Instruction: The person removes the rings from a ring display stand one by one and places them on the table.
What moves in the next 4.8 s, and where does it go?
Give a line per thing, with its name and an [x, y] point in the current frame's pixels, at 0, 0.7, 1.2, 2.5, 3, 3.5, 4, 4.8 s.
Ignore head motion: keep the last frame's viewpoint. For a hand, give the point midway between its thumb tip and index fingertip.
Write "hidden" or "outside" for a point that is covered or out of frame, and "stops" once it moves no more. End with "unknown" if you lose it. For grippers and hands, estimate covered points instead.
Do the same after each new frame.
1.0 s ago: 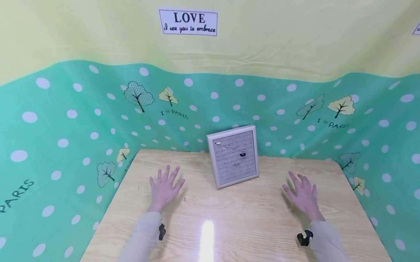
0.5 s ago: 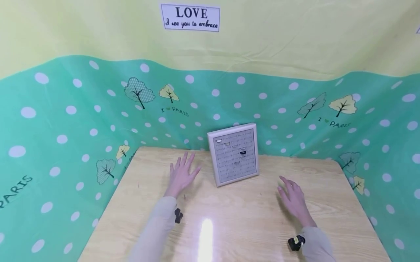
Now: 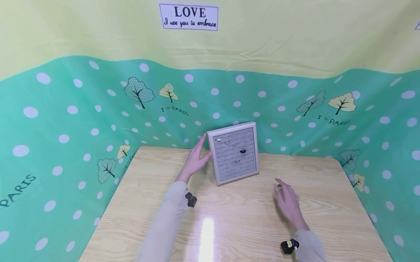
ring display stand with grey slots: [234, 154] [234, 153] [233, 155] [216, 166] stops
ring with white top: [219, 140] [219, 140] [219, 140] [219, 140] [219, 140] [219, 140] [219, 140] [198, 151]
left hand: [206, 143] [209, 139] [207, 140] [189, 149] stops
right hand: [276, 185] [278, 193] [275, 196] [252, 186] [239, 175] [218, 161] [201, 153] [194, 151]

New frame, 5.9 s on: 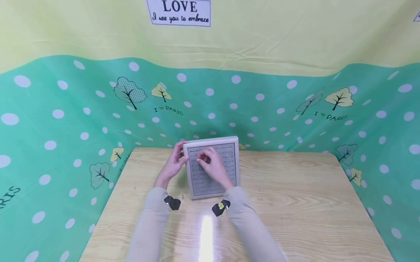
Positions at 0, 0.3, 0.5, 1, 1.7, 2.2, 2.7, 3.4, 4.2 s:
ring with white top: [198, 160] [210, 162] [218, 165] [226, 169] [247, 175] [258, 184] [265, 184] [267, 180] hidden
right hand: [194, 160] [206, 163] [215, 167] [226, 172] [246, 179] [256, 188] [265, 186] [267, 183] [262, 185]

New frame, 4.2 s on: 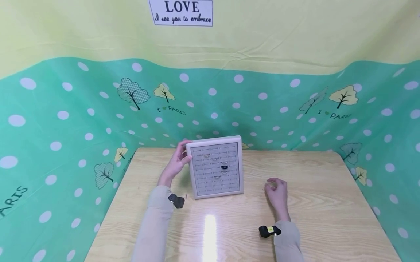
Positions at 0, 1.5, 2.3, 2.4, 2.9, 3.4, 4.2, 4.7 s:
right hand: [266, 185] [240, 182] [233, 178] [230, 173] [211, 158] [204, 157] [204, 159] [211, 161]

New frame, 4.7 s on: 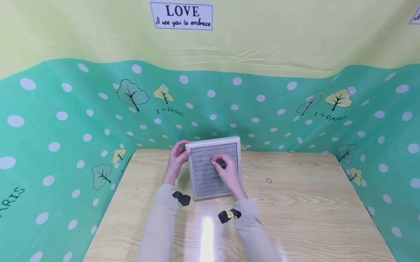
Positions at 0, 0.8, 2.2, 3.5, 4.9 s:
gold ring: [211, 161] [243, 176] [270, 181] [277, 181] hidden
right hand: [210, 162] [242, 177] [269, 184] [277, 183] [265, 174]

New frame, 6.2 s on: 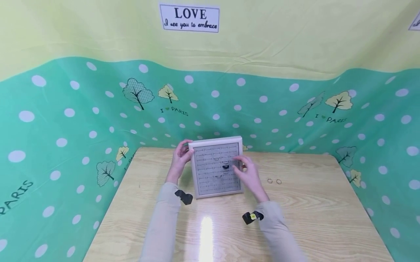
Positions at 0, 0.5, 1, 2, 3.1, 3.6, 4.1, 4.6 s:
thin metal ring: [217, 159] [217, 159] [216, 159] [217, 160] [239, 166] [252, 167] [262, 171] [272, 177]
right hand: [231, 164] [224, 161] [214, 161] [216, 162] [240, 166] [253, 169] [263, 173] [273, 179]

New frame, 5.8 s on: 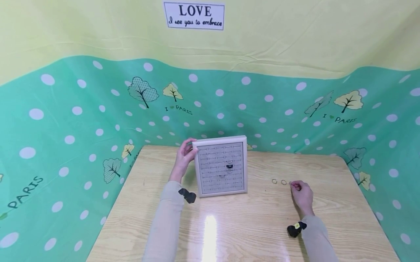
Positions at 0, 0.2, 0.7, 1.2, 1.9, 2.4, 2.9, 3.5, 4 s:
right hand: [292, 187] [292, 187] [292, 186] [278, 179] [253, 171] [239, 168] [230, 164] stops

